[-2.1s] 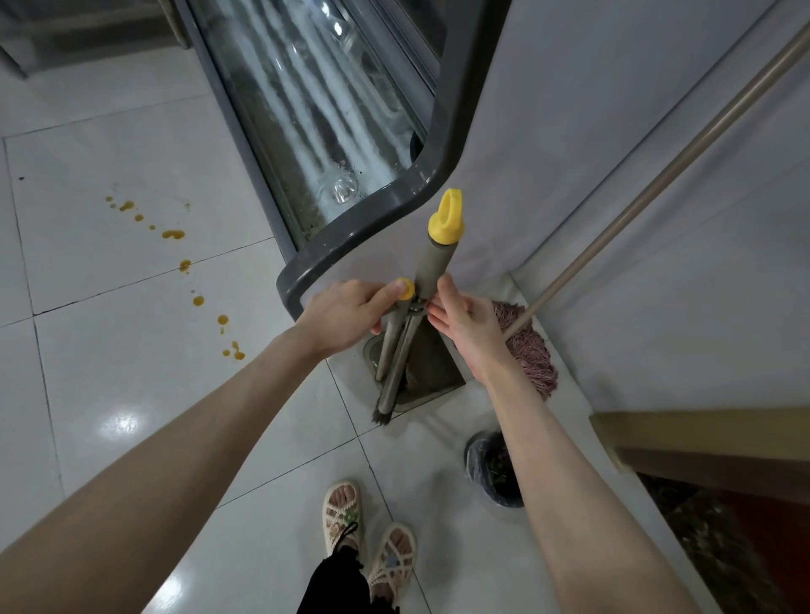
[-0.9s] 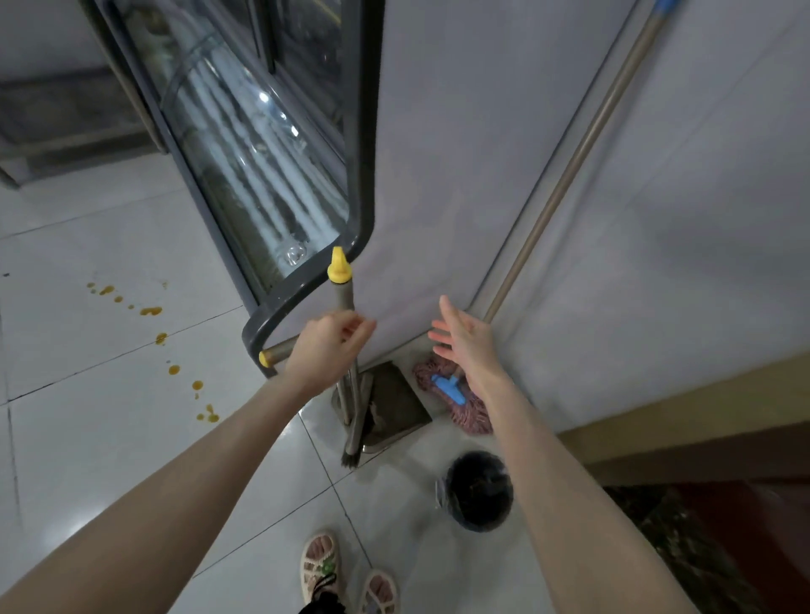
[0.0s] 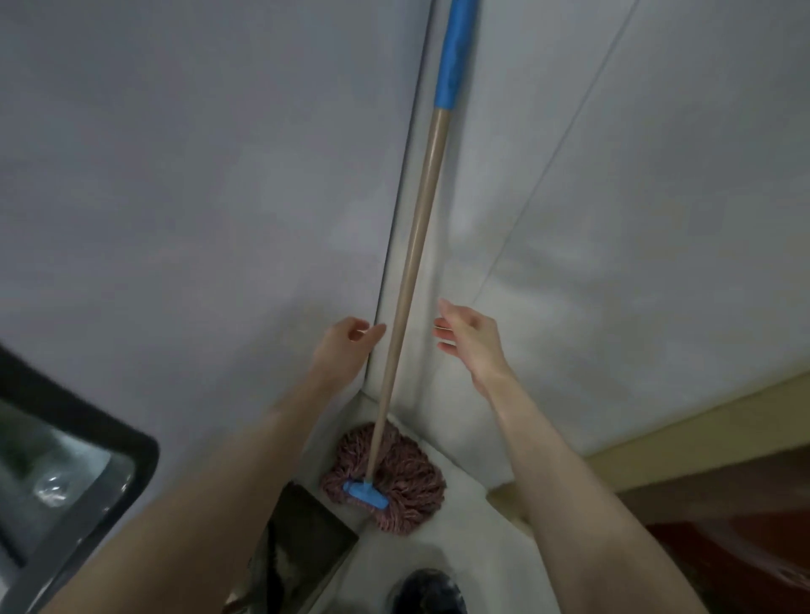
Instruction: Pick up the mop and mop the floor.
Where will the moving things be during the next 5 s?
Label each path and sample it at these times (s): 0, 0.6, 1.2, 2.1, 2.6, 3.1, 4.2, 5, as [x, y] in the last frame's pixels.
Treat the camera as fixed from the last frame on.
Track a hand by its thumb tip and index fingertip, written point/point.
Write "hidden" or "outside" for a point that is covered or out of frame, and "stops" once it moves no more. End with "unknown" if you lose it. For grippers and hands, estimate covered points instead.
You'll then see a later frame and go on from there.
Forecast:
pink string mop with wooden handle and blue grip: [406, 291] [408, 334] [410, 361] [438, 267] [349, 358] outside hidden hidden
left hand: [382, 322]/[370, 329] [396, 331]/[386, 325] [404, 342]/[405, 340] [540, 268]/[533, 265] unknown
right hand: [439, 301]/[436, 310] [402, 285]/[404, 287] [409, 296]/[403, 302] [635, 133]/[578, 159] unknown

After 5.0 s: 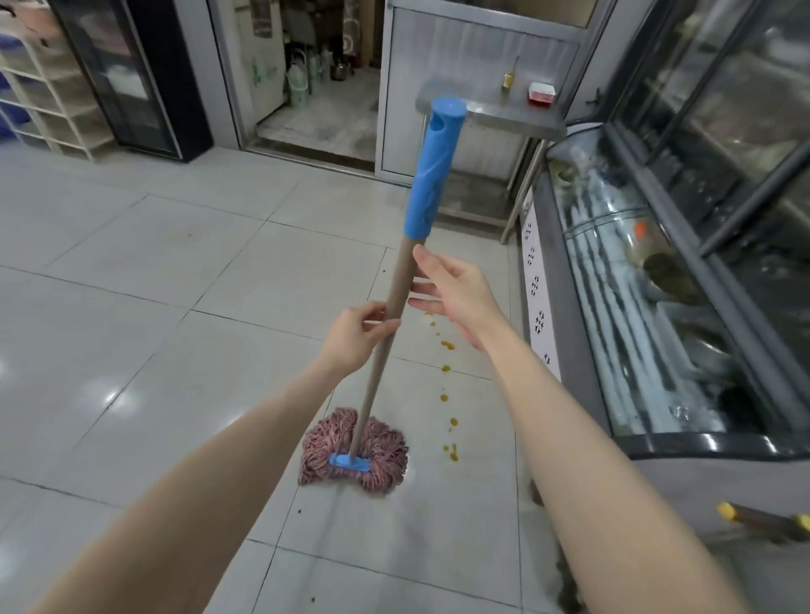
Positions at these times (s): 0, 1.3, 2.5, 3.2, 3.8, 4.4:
pink string mop with wooden handle and blue grip: [377, 370] outside outside outside outside [551, 409]
left hand: [396, 319]/[394, 309] outside outside outside outside [557, 433]/[559, 439]
right hand: [412, 249]/[401, 257] outside outside outside outside [593, 473]/[582, 452]

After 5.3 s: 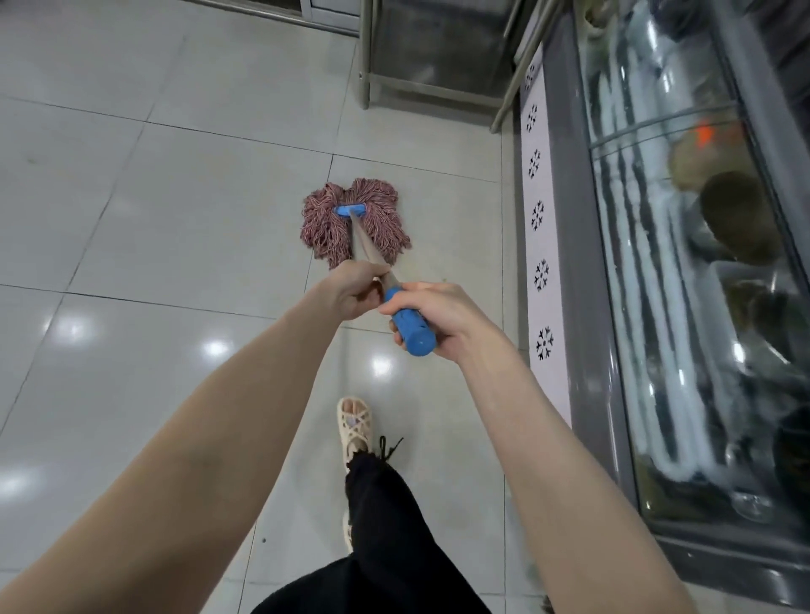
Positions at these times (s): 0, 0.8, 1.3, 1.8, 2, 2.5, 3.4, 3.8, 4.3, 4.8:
pink string mop with wooden handle and blue grip: [370, 249] [307, 90] [272, 104] [298, 274] [336, 368] [328, 457] outside outside outside [178, 532]
left hand: [387, 270]/[389, 277] [324, 134]/[325, 134] [293, 150]/[292, 154] [336, 318]/[333, 324] [374, 415]/[369, 422] [356, 480]/[349, 493] [3, 420]/outside [79, 545]/[61, 563] outside [245, 523]/[238, 540]
right hand: [379, 313]/[381, 300] [299, 132]/[303, 116] [252, 153]/[272, 147] [279, 372]/[291, 350] [303, 507]/[319, 476] [235, 593]/[259, 566] outside outside outside outside

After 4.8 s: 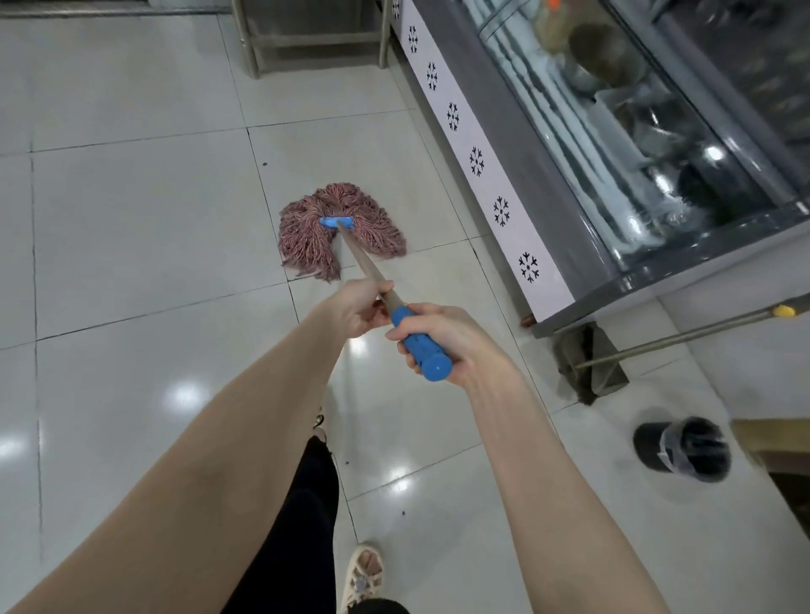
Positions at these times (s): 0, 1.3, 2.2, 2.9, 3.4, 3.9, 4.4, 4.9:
pink string mop with wooden handle and blue grip: [366, 265] outside outside [282, 31] [310, 89] [290, 48] [301, 44] [338, 148]
left hand: [391, 285]/[393, 292] [322, 5]/[325, 12] outside [311, 81]/[314, 86] [332, 143]/[330, 148] [301, 87]/[300, 95] [310, 80]/[305, 84] [349, 201]/[340, 195]
right hand: [390, 339]/[388, 318] outside outside [300, 67]/[306, 73] [315, 139]/[325, 135] [279, 85]/[292, 90] [294, 81]/[303, 84] [333, 213]/[344, 215]

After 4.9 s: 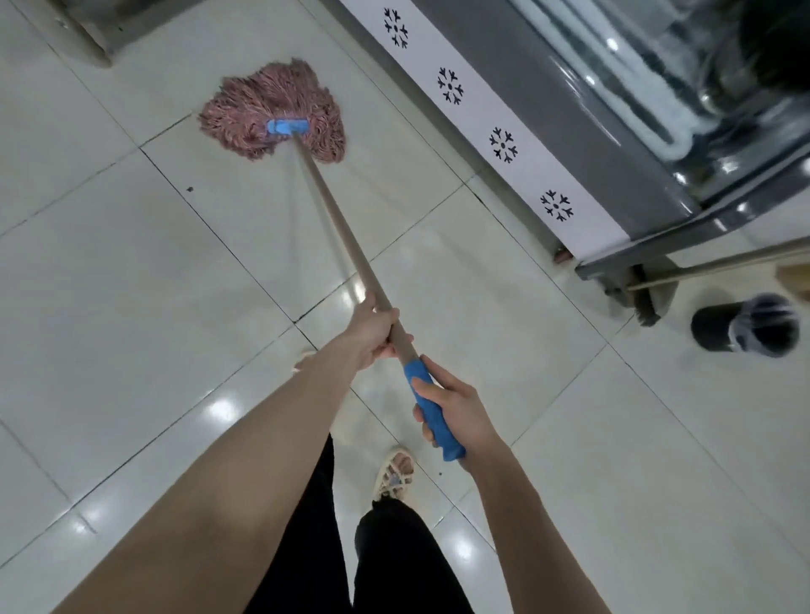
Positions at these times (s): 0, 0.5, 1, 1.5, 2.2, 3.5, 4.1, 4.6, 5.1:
pink string mop with wooden handle and blue grip: [353, 249] [469, 403] [331, 484] [203, 562] outside [332, 532] [251, 443] [270, 300] [248, 169]
left hand: [397, 313]/[371, 293] [502, 484]/[474, 441] [366, 540]/[349, 491] [261, 573]/[258, 567] outside [354, 560]/[352, 523] [295, 467]/[297, 443] [323, 339]/[315, 329] [291, 210]/[294, 215]
right hand: [412, 380]/[414, 355] [516, 600]/[520, 550] outside outside outside outside [264, 578]/[283, 530] [311, 405]/[320, 380] [276, 239]/[278, 237]

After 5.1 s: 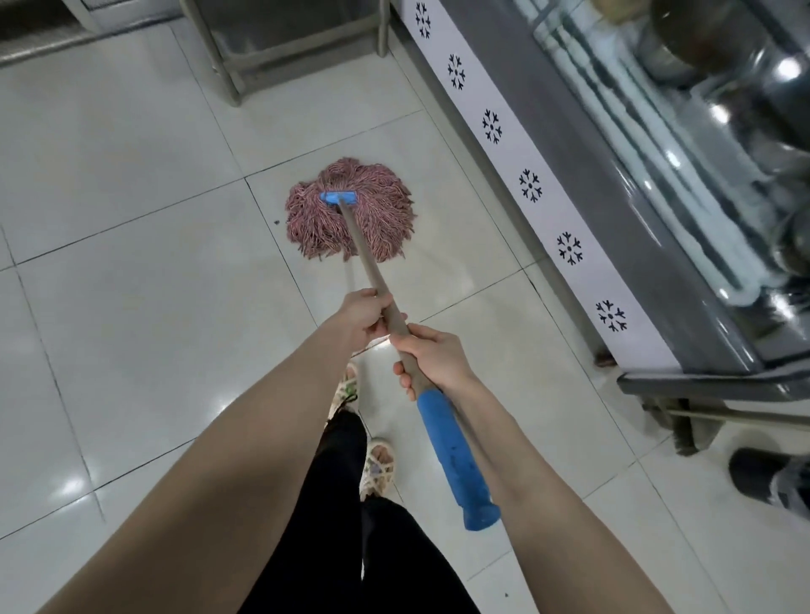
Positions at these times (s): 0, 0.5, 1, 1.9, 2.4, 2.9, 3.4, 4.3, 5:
pink string mop with wooden handle and blue grip: [371, 266] [329, 100] [308, 3] [416, 92] [296, 176] [164, 279] [248, 321] [565, 495] [310, 581]
left hand: [391, 299]/[389, 299] [354, 145]/[355, 154] [322, 38]/[325, 48] [429, 138]/[421, 143] [326, 219]/[326, 218] [208, 308]/[216, 309] [293, 351]/[296, 344] [563, 519]/[557, 501] [333, 585]/[341, 580]
right hand: [388, 338]/[387, 334] [348, 149]/[348, 150] [314, 32]/[314, 38] [411, 138]/[421, 128] [313, 248]/[320, 230] [176, 361]/[203, 337] [275, 424]/[287, 393] outside/[567, 581] outside

